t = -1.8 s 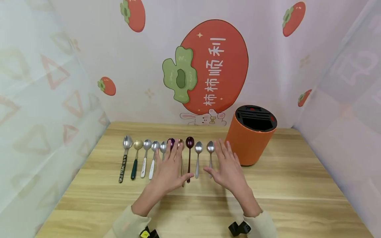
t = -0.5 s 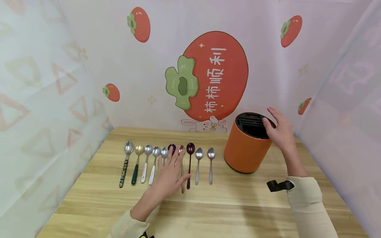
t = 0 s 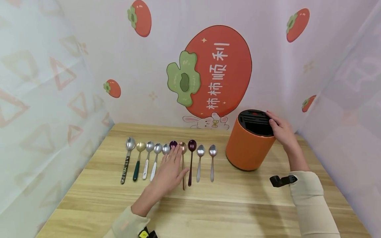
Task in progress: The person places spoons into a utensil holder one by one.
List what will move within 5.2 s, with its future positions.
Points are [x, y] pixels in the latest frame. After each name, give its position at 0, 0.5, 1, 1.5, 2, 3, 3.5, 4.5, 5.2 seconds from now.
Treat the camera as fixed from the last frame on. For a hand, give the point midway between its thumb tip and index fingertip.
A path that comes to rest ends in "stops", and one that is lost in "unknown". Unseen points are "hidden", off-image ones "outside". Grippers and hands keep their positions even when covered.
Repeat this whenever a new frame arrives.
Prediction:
long purple spoon: [173, 145] [173, 145] [174, 158] [174, 156] [175, 157] [180, 151] [184, 148] [208, 145] [235, 124]
left hand: [182, 158] [172, 165] [168, 166] [168, 166] [169, 166] [176, 159] [181, 155] [203, 152] [230, 131]

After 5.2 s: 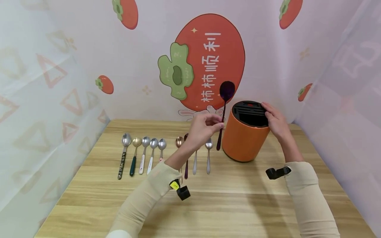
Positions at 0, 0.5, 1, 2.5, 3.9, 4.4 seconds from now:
long purple spoon: [223, 116] [243, 99] [261, 89] [252, 104] [242, 100] [242, 100]
left hand: [222, 124] [241, 109] [258, 98] [250, 108] [203, 126] [192, 136]

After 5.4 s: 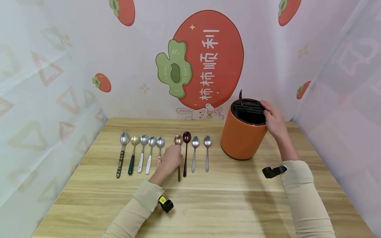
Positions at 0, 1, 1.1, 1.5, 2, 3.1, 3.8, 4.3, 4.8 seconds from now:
long copper spoon: [179, 157] [178, 157] [178, 156] [181, 151] [186, 147] [205, 134] [226, 122] [241, 110] [252, 95]
left hand: [178, 157] [173, 157] [173, 156] [179, 151] [185, 147] [203, 137] [224, 127] [240, 115] [251, 102]

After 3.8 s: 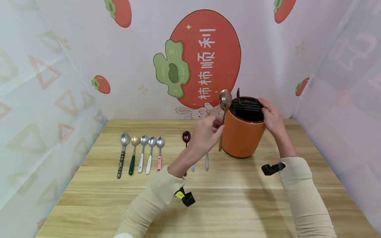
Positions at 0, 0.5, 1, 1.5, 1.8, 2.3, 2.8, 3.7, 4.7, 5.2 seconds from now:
long copper spoon: [223, 120] [238, 108] [248, 93] [259, 86] [255, 95] [252, 100] [250, 98] [244, 96] stops
left hand: [221, 125] [236, 113] [247, 99] [257, 91] [254, 99] [251, 109] [248, 110] [226, 119] [199, 134] [186, 143]

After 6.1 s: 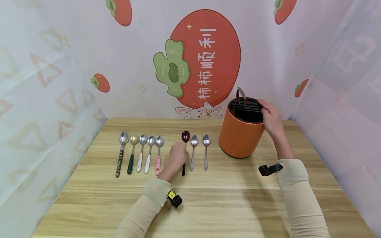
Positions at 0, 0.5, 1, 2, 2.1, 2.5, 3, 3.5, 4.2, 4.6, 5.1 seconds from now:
long dark burgundy spoon: [185, 153] [185, 153] [184, 153] [191, 143] [193, 142] [197, 139] [202, 137] [206, 137] [212, 132] [217, 129] [227, 122]
left hand: [182, 154] [183, 154] [181, 155] [190, 145] [191, 145] [195, 142] [201, 139] [204, 138] [210, 135] [216, 131] [226, 124]

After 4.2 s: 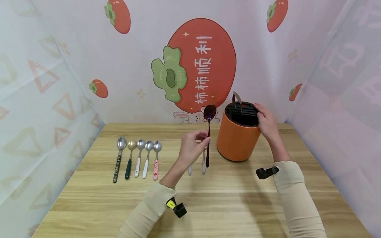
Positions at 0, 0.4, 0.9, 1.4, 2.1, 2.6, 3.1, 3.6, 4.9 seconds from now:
long dark burgundy spoon: [209, 136] [214, 132] [223, 125] [233, 109] [247, 93] [248, 99] [244, 101] stops
left hand: [208, 138] [213, 134] [222, 127] [232, 112] [247, 96] [247, 104] [244, 112] [242, 115] [203, 130]

